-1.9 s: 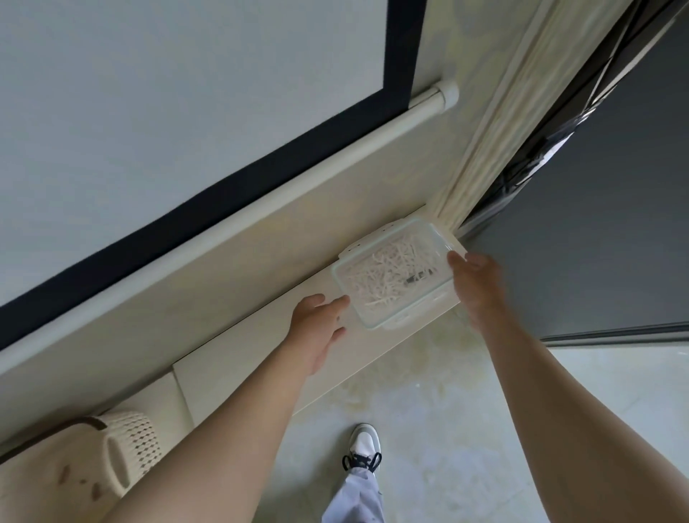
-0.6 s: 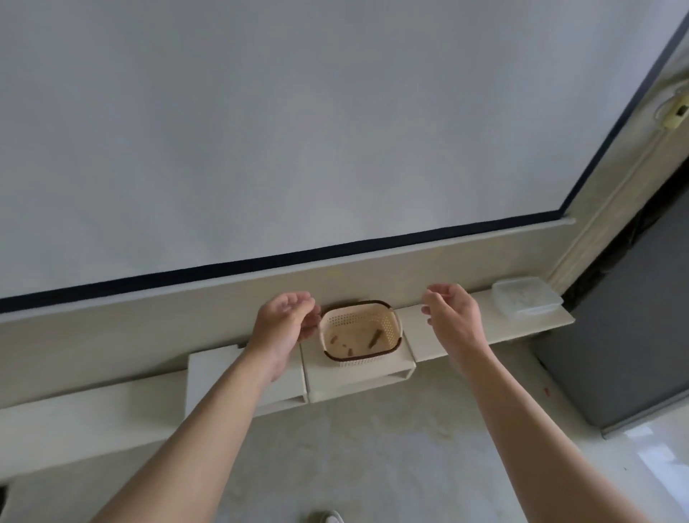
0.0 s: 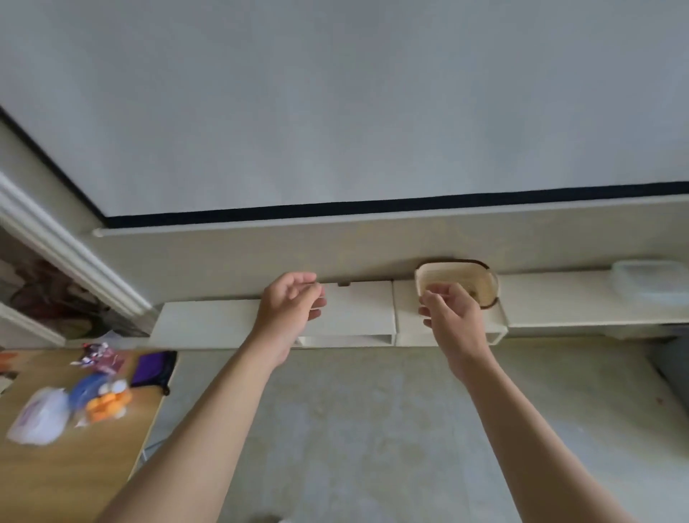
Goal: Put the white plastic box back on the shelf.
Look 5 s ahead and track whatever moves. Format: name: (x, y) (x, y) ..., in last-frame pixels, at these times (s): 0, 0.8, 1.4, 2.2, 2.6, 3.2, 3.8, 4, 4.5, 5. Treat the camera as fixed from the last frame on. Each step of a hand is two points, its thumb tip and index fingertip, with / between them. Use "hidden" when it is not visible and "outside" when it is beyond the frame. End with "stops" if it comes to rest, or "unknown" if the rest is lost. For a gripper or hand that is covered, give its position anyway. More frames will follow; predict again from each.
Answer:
white plastic box with pink handle: (40, 417) (40, 417) (40, 417) (48, 409) (18, 395) (84, 322) (322, 342) (373, 350) (473, 288) (569, 265)
left hand: (315, 287)/(316, 281) (3, 381)/(6, 374) (1, 409)/outside (47, 428)/(25, 414) (11, 417)/outside (65, 344)/(75, 302) (297, 363)/(326, 301) (347, 365)/(380, 305) (447, 296)/(473, 258) (545, 276)/(554, 247)
right hand: (427, 294)/(425, 290) (106, 334)/(104, 330) (36, 373)/(33, 369) (55, 395)/(64, 388) (23, 383)/(38, 373) (84, 307)/(98, 308) (331, 336)/(338, 333) (386, 345)/(388, 343) (491, 281)/(485, 286) (589, 254)/(580, 266)

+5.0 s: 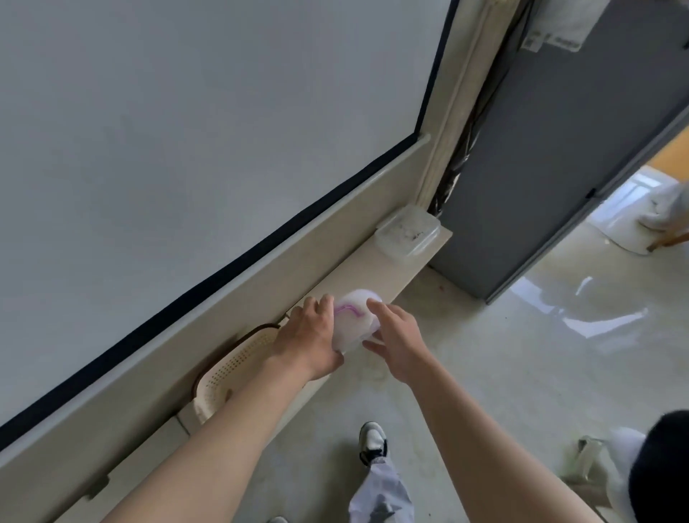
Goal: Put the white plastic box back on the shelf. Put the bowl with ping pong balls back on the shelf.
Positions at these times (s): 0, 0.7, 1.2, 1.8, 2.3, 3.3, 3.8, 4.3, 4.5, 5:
white plastic box with pink handle: (354, 319) (359, 278) (356, 284) (349, 286) stops
left hand: (341, 354)/(328, 304) (353, 298)/(344, 269) (351, 301)/(339, 272) (359, 297)/(330, 261) (320, 295)/(306, 278) outside unknown
right hand: (366, 301)/(363, 308) (369, 264)/(368, 268) (365, 264)/(363, 276) (366, 261)/(371, 270) (367, 270)/(366, 270) outside outside unknown

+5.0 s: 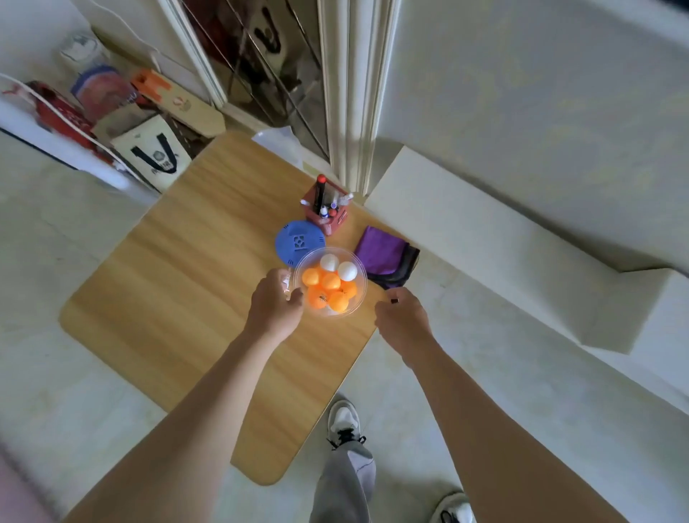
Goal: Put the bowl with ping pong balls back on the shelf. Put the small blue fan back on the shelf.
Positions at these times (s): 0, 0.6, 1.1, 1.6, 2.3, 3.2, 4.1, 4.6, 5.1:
clear bowl of ping pong balls: (329, 283) (333, 283) (420, 294) outside outside outside outside stops
left hand: (298, 288)/(287, 274) (302, 292)/(303, 276) (385, 292)/(390, 278) outside outside outside outside (512, 222)/(510, 204) (289, 252)/(288, 244)
right hand: (383, 308)/(380, 294) (364, 300)/(362, 281) (463, 330)/(457, 309) outside outside outside outside (625, 277)/(615, 256) (385, 248)/(380, 237)

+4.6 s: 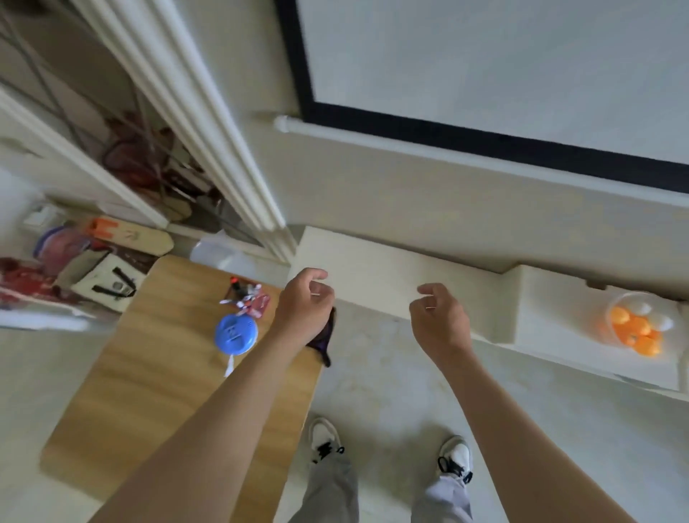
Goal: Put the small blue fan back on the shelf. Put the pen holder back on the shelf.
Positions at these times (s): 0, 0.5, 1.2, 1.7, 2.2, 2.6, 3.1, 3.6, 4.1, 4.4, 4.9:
small round blue fan with plug: (236, 333) (236, 333) (235, 332) (269, 339) (426, 294) (461, 291) stops
left hand: (329, 291)/(330, 277) (209, 348)/(208, 342) (225, 335)/(222, 329) (259, 345)/(251, 339) (420, 296)/(410, 289) (457, 291)/(448, 285) (455, 295)/(449, 290) (455, 290)/(438, 282) (399, 277)/(389, 266) (307, 279)/(302, 267) (224, 325)/(204, 300)
right hand: (420, 303)/(417, 288) (279, 323)/(278, 314) (244, 332)/(252, 326) (282, 339)/(285, 331) (439, 300)/(442, 292) (477, 296)/(476, 291) (477, 298)/(476, 295) (477, 297)/(481, 295) (441, 271)/(450, 259) (350, 276)/(357, 258) (255, 309)/(262, 275)

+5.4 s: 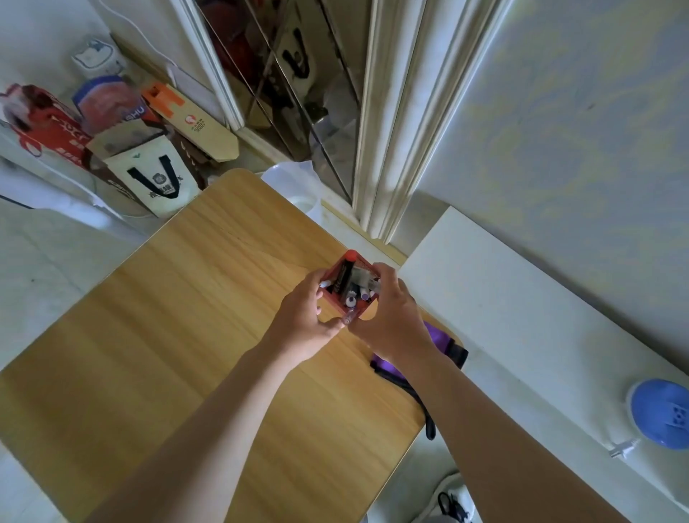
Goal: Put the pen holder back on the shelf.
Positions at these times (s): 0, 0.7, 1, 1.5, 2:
red pen holder with pens: (351, 286) (428, 279) (503, 288) (513, 292) (515, 297)
left hand: (345, 321)/(333, 269) (439, 305)/(426, 266) (500, 306)/(507, 278) (505, 310)/(515, 283) (508, 314)/(515, 290)
right hand: (345, 317)/(369, 267) (433, 310)/(461, 264) (524, 317)/(549, 272) (542, 320)/(557, 277) (545, 324)/(556, 281)

